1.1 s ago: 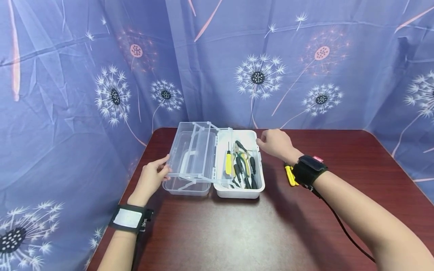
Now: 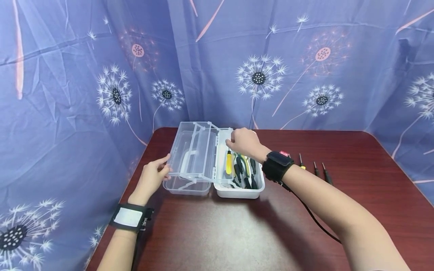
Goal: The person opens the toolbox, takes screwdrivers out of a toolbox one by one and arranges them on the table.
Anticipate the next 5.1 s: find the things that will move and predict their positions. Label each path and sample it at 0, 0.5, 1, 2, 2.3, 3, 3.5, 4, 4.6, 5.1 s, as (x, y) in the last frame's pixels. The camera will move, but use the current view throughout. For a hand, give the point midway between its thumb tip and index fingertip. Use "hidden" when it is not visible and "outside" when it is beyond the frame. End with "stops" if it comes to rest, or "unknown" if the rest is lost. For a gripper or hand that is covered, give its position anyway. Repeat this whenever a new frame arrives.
yellow-handled screwdriver: (229, 162) (229, 162) (225, 165) (229, 164) (228, 164) (228, 160) (229, 155) (236, 152) (248, 150) (264, 150)
right hand: (236, 144) (232, 154) (228, 158) (228, 158) (228, 158) (229, 155) (232, 151) (239, 147) (252, 145) (268, 146)

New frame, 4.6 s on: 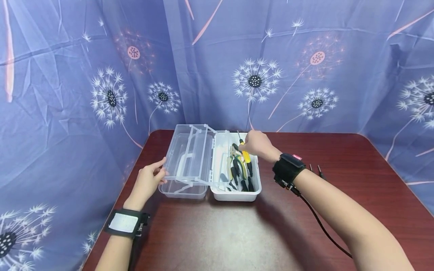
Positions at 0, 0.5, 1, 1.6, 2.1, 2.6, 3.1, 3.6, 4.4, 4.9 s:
yellow-handled screwdriver: (245, 153) (260, 153) (273, 154) (287, 155) (300, 157) (311, 158) (324, 159) (334, 162) (342, 170) (336, 179)
right hand: (248, 148) (264, 148) (276, 150) (290, 151) (303, 154) (314, 154) (327, 156) (337, 161) (344, 169) (338, 177)

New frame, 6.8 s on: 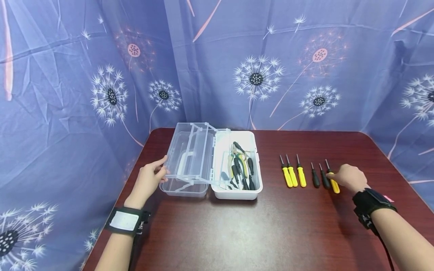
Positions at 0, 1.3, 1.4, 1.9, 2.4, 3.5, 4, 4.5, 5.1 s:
left hand: (168, 162) (169, 162) (169, 162) (169, 162) (168, 162) (168, 162) (168, 162) (169, 161) (159, 159)
right hand: (335, 179) (317, 173) (314, 173) (297, 173) (274, 176) (262, 183) stops

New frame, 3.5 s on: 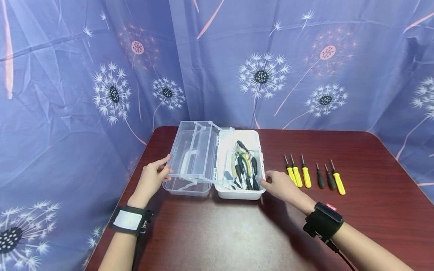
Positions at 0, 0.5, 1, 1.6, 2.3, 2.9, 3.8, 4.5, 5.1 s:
white plastic toolbox with clear lid: (216, 163) (216, 162) (216, 161) (216, 162) (216, 162) (216, 161) (217, 157) (227, 156) (233, 155)
left hand: (171, 161) (172, 161) (172, 160) (162, 158) (170, 179) (167, 172) (176, 152) (195, 139) (208, 137)

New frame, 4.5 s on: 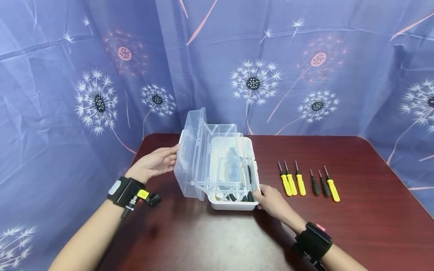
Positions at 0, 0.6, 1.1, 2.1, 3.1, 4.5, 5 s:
white plastic toolbox with clear lid: (219, 165) (226, 164) (230, 166) (234, 169) stops
left hand: (185, 148) (199, 146) (216, 146) (235, 152) (242, 158) (249, 166) (251, 165)
right hand: (259, 196) (262, 197) (261, 198) (261, 200) (261, 204) stops

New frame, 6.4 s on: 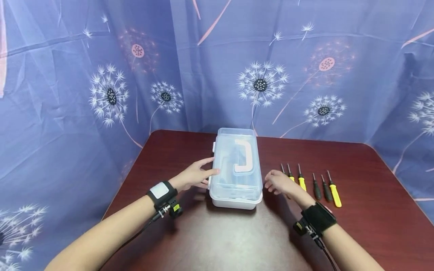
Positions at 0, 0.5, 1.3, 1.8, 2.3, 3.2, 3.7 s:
right hand: (268, 180) (258, 168) (272, 161) (266, 156) (263, 158) (262, 161) (261, 162)

